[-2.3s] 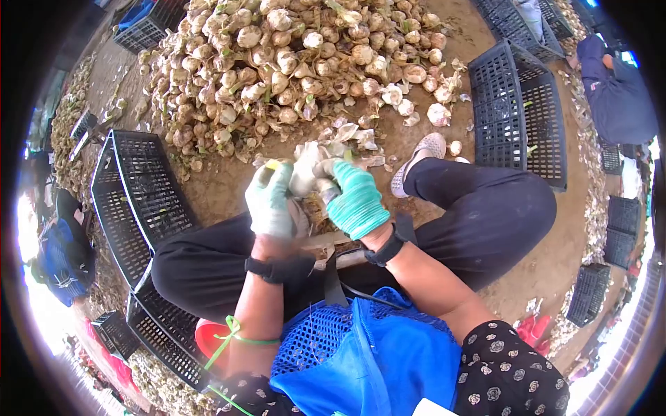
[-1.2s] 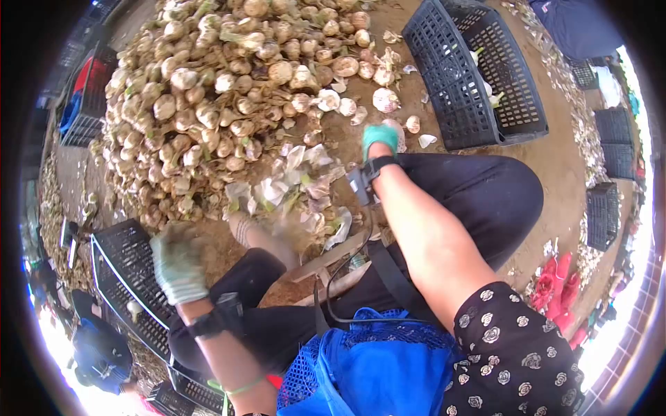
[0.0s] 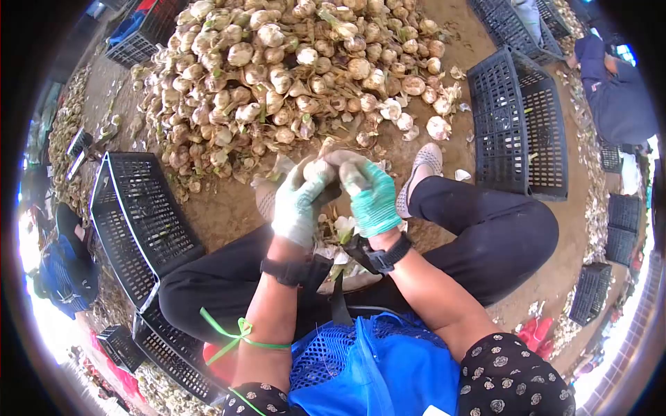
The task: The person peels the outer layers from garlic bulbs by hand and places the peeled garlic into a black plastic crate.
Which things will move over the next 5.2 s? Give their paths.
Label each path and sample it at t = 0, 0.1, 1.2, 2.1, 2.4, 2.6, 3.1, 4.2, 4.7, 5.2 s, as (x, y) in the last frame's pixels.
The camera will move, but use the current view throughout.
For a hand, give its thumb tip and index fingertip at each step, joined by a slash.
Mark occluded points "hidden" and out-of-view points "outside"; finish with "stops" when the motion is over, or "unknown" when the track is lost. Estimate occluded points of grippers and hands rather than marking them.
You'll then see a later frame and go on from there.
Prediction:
garlic bulb: (318, 172) (320, 192) (317, 219) (326, 213) (323, 217) (317, 217) (315, 225) hidden hidden hidden
garlic bulb: (364, 138) (364, 138) (364, 138) (364, 138) (364, 138) (364, 138) (364, 138) (369, 141) (358, 175) (333, 202)
left hand: (324, 173)/(319, 157) (329, 202)/(320, 174) (331, 238)/(326, 204) (300, 202)/(334, 203) (301, 211)/(307, 188) (295, 200)/(320, 198) (282, 205)/(298, 203) (373, 138)/(368, 132) (374, 180)/(365, 151) (345, 212)/(335, 185)
right hand: (342, 167)/(337, 156) (348, 169)/(341, 172) (351, 214)/(345, 206) (345, 212)/(343, 202) (345, 221)/(340, 211) (348, 229)/(340, 217) (363, 191)/(362, 186) (421, 138)/(417, 133) (367, 162)/(367, 165) (363, 198)/(350, 188)

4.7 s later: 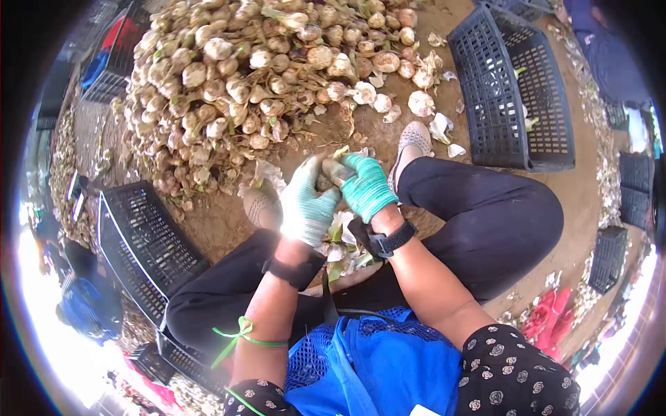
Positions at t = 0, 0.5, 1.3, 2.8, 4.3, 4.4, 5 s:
garlic bulb: (324, 179) (293, 221) (300, 224) (290, 220) (294, 225) (269, 213) (525, 86)
left hand: (337, 184)/(322, 155) (304, 226)/(293, 199) (311, 236)/(303, 206) (276, 218)/(280, 195) (262, 225)/(272, 211) (243, 211)/(252, 197) (348, 116)/(338, 91)
right hand: (327, 166)/(331, 166) (320, 210)/(307, 200) (310, 213)/(308, 205) (315, 225)/(312, 215) (322, 216)/(311, 204) (329, 214)/(321, 204) (505, 121)/(488, 95)

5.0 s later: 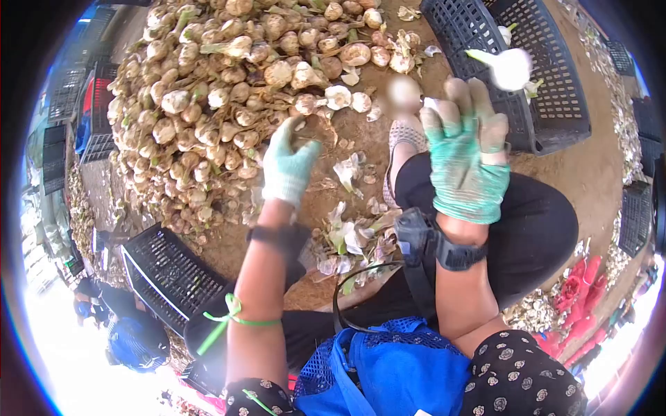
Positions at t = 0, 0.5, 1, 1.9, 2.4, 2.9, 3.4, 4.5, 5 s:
garlic bulb: (305, 104) (315, 121) (291, 234) (287, 258) (291, 260) (284, 255) (274, 255) (277, 237) (542, 49)
white garlic bulb: (337, 98) (337, 98) (337, 98) (337, 98) (337, 98) (337, 98) (337, 98) (337, 98) (323, 108)
left hand: (310, 142)/(295, 116) (323, 130)/(313, 108) (304, 249)/(280, 222) (286, 279)/(286, 244) (306, 279)/(290, 242) (280, 276)/(279, 249) (267, 277)/(266, 241) (253, 232)/(273, 202) (345, 114)/(349, 82)
right hand: (485, 127)/(458, 90) (356, 131)/(354, 129) (291, 223)/(297, 207) (298, 240)/(297, 231) (302, 247)/(301, 236) (307, 241)/(305, 233) (308, 251)/(309, 244) (312, 215)/(305, 186) (418, 80)/(415, 72)

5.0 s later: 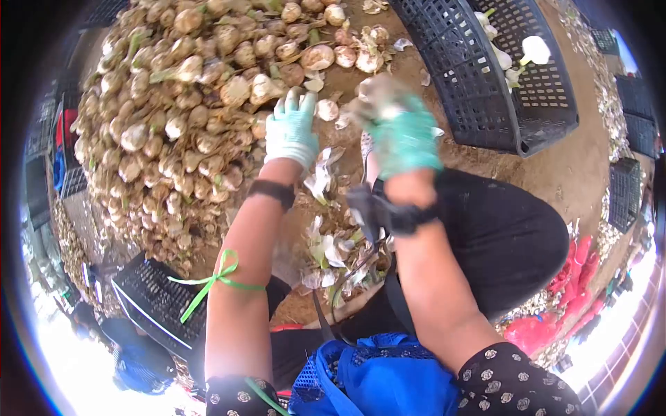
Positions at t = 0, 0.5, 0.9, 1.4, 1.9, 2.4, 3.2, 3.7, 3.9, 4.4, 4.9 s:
white garlic bulb: (281, 132) (265, 150) (127, 364) hidden hidden hidden hidden hidden hidden hidden hidden
small garlic bulb: (327, 109) (320, 107) (323, 137) (315, 133) (220, 290) (253, 309) (272, 295) (259, 295) (266, 278) (243, 266) (451, 71)
garlic bulb: (264, 88) (264, 88) (264, 88) (264, 88) (264, 88) (264, 88) (264, 88) (264, 88) (264, 88) (264, 88) (277, 110)
left hand: (309, 130)/(310, 95) (270, 157)/(264, 134) (131, 369)/(131, 345) (190, 351)/(188, 333) (224, 312)/(205, 282) (264, 346)/(237, 308) (259, 332)/(261, 291) (233, 312)/(237, 275) (243, 315)/(241, 285) (204, 270)/(231, 244) (278, 127)/(273, 105)
right hand: (384, 94)/(380, 82) (319, 118)/(320, 101) (325, 141)/(321, 134) (309, 131)/(306, 129) (224, 301)/(203, 285) (266, 313)/(257, 298) (285, 281)/(280, 269) (283, 303)/(273, 289) (294, 259)/(288, 248) (274, 301)/(268, 288) (415, 122)/(416, 89)

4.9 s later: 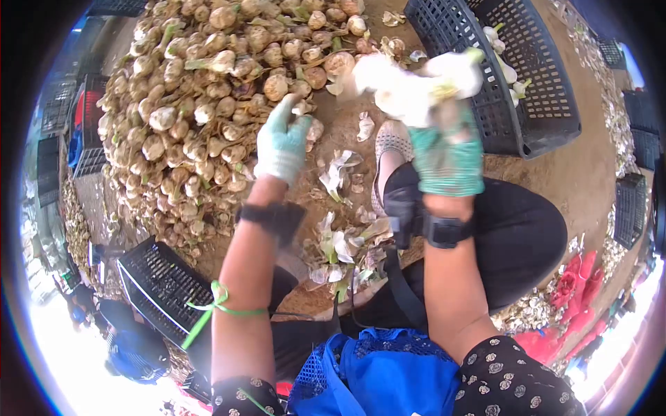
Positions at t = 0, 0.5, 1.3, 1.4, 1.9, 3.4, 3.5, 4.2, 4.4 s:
garlic bulb: (301, 107) (307, 140) (285, 206) (287, 197) (280, 227) (137, 330) (146, 319) hidden hidden
garlic bulb: (283, 137) (283, 137) (283, 137) (283, 137) (283, 137) (283, 137) (283, 137) (284, 200) (273, 230)
left hand: (304, 117)/(300, 98) (318, 150)/(298, 120) (251, 258)/(282, 227) (259, 254)/(266, 222) (248, 243)/(253, 220) (139, 301)/(135, 269) (180, 225)/(187, 201) (290, 199)/(282, 189) (287, 242)/(266, 209)
right hand: (424, 111)/(425, 86) (340, 146)/(345, 141) (308, 218)/(308, 207) (306, 220)/(307, 212) (292, 248)/(289, 236) (278, 232)/(272, 217) (291, 213)/(287, 199) (297, 191)/(308, 192) (286, 215)/(295, 214)

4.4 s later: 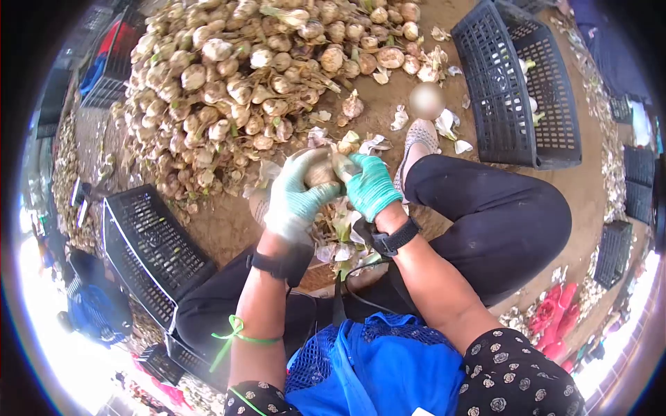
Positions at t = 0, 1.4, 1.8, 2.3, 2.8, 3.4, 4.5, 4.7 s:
garlic bulb: (322, 174) (291, 183) (292, 188) (305, 211) (276, 182) (235, 175) (102, 277) hidden
left hand: (338, 186)/(321, 151) (277, 197)/(267, 158) (267, 192)/(296, 168) (280, 208)/(292, 169) (248, 166)/(269, 161) (205, 162)/(224, 156) (108, 277)/(107, 248) (154, 179)/(158, 177)
right hand: (338, 162)/(342, 167) (336, 182)/(323, 177) (349, 177)/(349, 171) (334, 201)/(318, 170) (337, 170)/(344, 164) (252, 157)/(255, 156) (435, 90)/(439, 82) (434, 101)/(430, 95)

